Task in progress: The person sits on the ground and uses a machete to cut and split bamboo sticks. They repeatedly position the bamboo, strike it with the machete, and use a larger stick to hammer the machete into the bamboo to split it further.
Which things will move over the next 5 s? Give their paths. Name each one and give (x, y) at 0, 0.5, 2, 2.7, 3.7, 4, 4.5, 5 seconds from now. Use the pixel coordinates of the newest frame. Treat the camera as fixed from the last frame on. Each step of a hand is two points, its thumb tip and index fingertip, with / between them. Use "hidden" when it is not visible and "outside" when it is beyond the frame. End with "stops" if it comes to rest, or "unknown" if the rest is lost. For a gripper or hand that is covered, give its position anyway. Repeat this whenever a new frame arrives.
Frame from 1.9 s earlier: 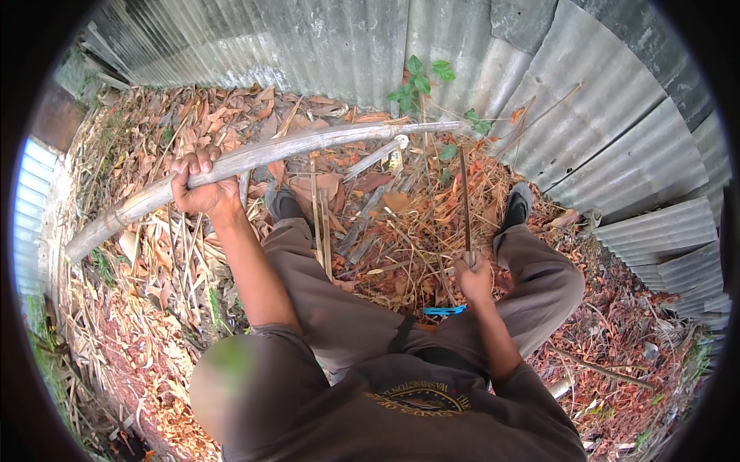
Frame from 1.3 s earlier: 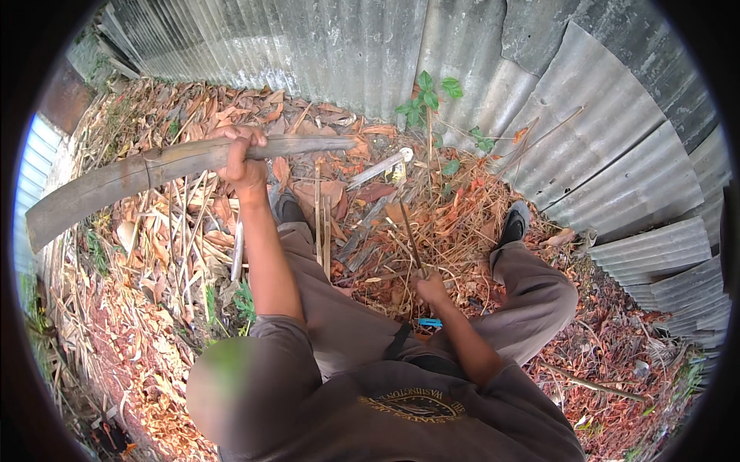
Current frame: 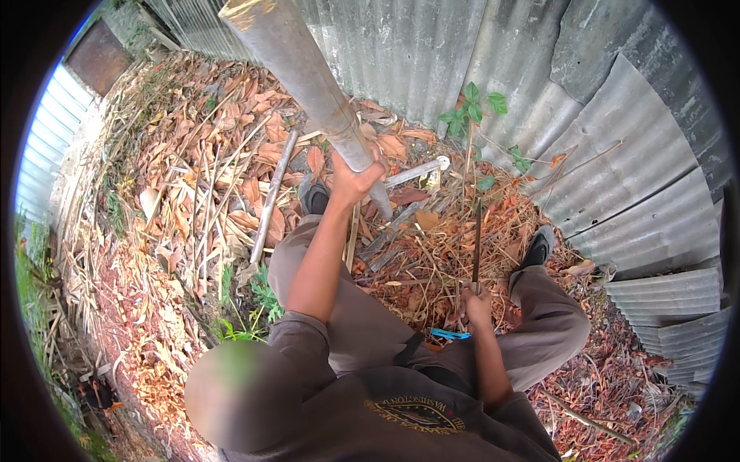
grey bamboo pole: (335, 121) (426, 154) (427, 147) (456, 156) (462, 157) (468, 163) (484, 191) (484, 191)
machete with wooden handle: (478, 248) (494, 241) (576, 166) (547, 153) hidden (526, 148) (528, 157) (529, 177)
left hand: (382, 164)/(375, 154) (436, 183)/(430, 165) (448, 154)/(435, 145) (468, 167)/(449, 159) (468, 169)/(452, 159) (475, 173)/(455, 158) outside unknown
right hand: (463, 293)/(464, 286) (474, 299)/(479, 283) (521, 314)/(537, 268) (520, 280)/(524, 236) (596, 290)/(616, 228) (523, 270)/(522, 241) (526, 280)/(523, 251) (520, 284)/(520, 256)

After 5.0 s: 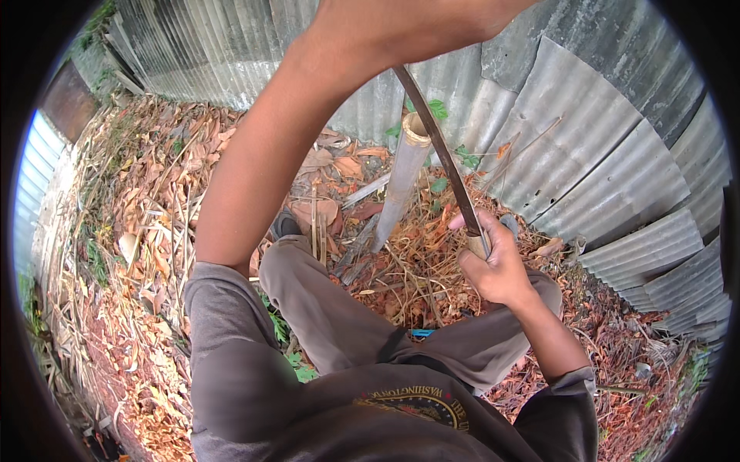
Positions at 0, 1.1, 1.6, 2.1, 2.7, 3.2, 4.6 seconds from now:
grey bamboo pole: (401, 182) (401, 182) (401, 182) (351, 141) (363, 184) (335, 170) (348, 193)
machete with wooden handle: (445, 159) (428, 167) (430, 156) (342, 165) (298, 148) (244, 134) (255, 137)
right hand: (461, 255)/(454, 230) (465, 275)/(457, 255) (460, 256)/(446, 228) (360, 168)/(332, 182) (496, 182)/(463, 166) (494, 371)/(503, 374) (476, 352)/(479, 360)

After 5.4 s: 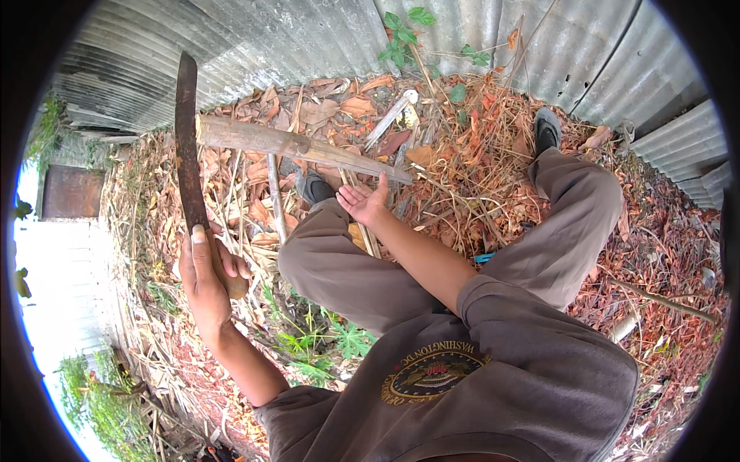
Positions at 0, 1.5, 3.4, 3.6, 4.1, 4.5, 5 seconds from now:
grey bamboo pole: (301, 147) (389, 95) (346, 106) (323, 119) (372, 118) (390, 93) (369, 108)
machete with wooden handle: (188, 173) (334, 106) (328, 136) (327, 110) (404, 82) (417, 70) (379, 87)
left hand: (195, 227)/(217, 222) (356, 213)/(367, 200) (358, 201)/(341, 194) (382, 192)/(352, 186) (328, 130)/(333, 98) (364, 104)/(404, 85) (379, 115)/(388, 96)
right hand: (383, 165)/(354, 182) (374, 143)/(385, 118) (351, 104)/(355, 79) (356, 119)/(358, 115) (412, 161)/(405, 154) (433, 152)/(432, 141) (416, 171)/(417, 152)

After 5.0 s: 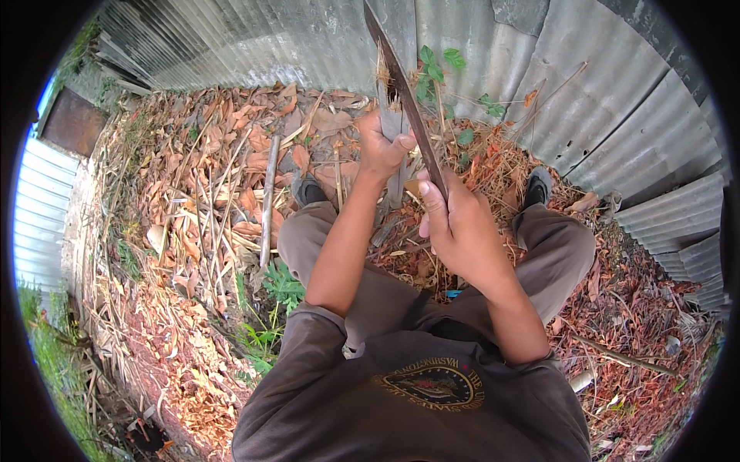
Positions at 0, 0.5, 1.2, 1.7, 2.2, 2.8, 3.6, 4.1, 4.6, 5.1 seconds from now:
grey bamboo pole: (392, 129) (386, 136) (399, 128) (382, 115) (392, 138) (355, 132) (324, 160) (312, 167) (312, 167) (342, 150)
machete with wooden handle: (412, 113) (405, 121) (432, 88) (393, 58) (358, 87) (259, 117) (356, 115) (338, 134) (329, 141) (351, 142)
thick yellowish wooden stick: hidden hidden hidden hidden hidden (553, 280) (644, 218) (547, 29) outside (359, 44)
left hand: (404, 137)/(410, 123) (368, 128)/(387, 125) (401, 109)/(384, 96) (484, 186)/(421, 142) (347, 162)/(380, 190) (232, 190)/(273, 200) (411, 192)/(353, 163) (390, 219)/(342, 184) (386, 220)/(337, 189) (397, 235)/(353, 196)
right hand: (424, 191)/(427, 176) (427, 191)/(427, 179) (447, 124)/(450, 134) (396, 98)/(404, 108) (593, 108)/(581, 98) (511, 331)/(526, 337) (595, 269)/(600, 267) (573, 140)/(571, 119) (531, 30)/(531, 32) (339, 124)/(354, 82)

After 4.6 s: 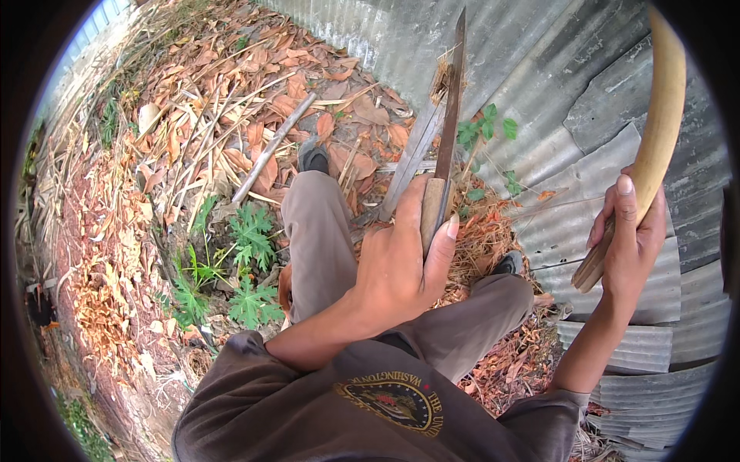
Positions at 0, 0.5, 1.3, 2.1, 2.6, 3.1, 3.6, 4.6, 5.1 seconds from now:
grey bamboo pole: (416, 144) (433, 150) (433, 152) (445, 159) (446, 170) (445, 148) (433, 145) (449, 141) (449, 141)
machete with wooden handle: (447, 139) (460, 152) (464, 147) (462, 172) (474, 185) (422, 161) (387, 150) (405, 138) (385, 125)
thick yellowish wooden stick: (659, 139) (493, 82) (510, 99) (527, 111) (689, 178) (640, 169) (468, 184) (471, 204) (463, 226)
left hand: (452, 229)/(422, 179) (451, 246)/(430, 193) (454, 232)/(433, 183) (449, 235)/(440, 197) (448, 254)/(438, 230) (389, 202)/(386, 197) (348, 156)/(335, 145) (387, 147)/(378, 109) (329, 78)/(341, 98)
right hand: (627, 176)/(620, 173) (436, 127)/(462, 103) (448, 122)/(476, 116) (466, 137)/(490, 129) (662, 160)/(663, 160) (596, 202)/(600, 200) (467, 247)/(469, 238) (454, 265)/(457, 257) (449, 283)/(453, 276)

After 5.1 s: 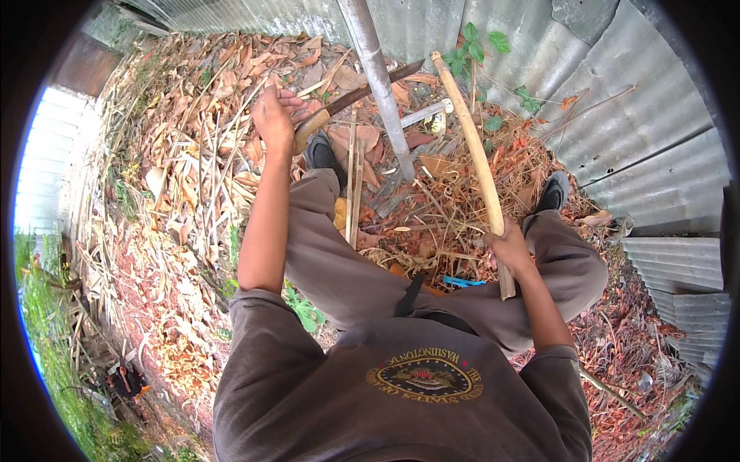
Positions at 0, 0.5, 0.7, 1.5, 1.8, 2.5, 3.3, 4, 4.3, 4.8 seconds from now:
machete with wooden handle: (350, 98) (392, 99) (390, 99) (394, 117) (387, 121) (391, 135) (386, 139) (396, 137) (398, 139) (400, 154)
thick yellowish wooden stick: (482, 167) (498, 110) (486, 146) (649, 139) (471, 147) (612, 88) (443, 154) (492, 150) (603, 143) (625, 130)
left hand: (267, 85)/(293, 95) (383, 123)/(350, 98) (369, 123)/(345, 112) (360, 136)/(353, 131) (351, 125)/(349, 123) (367, 150)/(364, 147) (360, 154)/(359, 154) (373, 140)/(370, 141) (374, 143)/(374, 143) (383, 163)/(381, 162)
right hand: (486, 235)/(489, 225) (488, 177)/(492, 165) (486, 212)/(488, 200) (603, 152)/(612, 152) (481, 229)/(482, 223) (576, 124)/(583, 117) (512, 153)/(519, 144) (493, 227)/(496, 221) (548, 145)/(555, 142) (565, 128)/(577, 131)

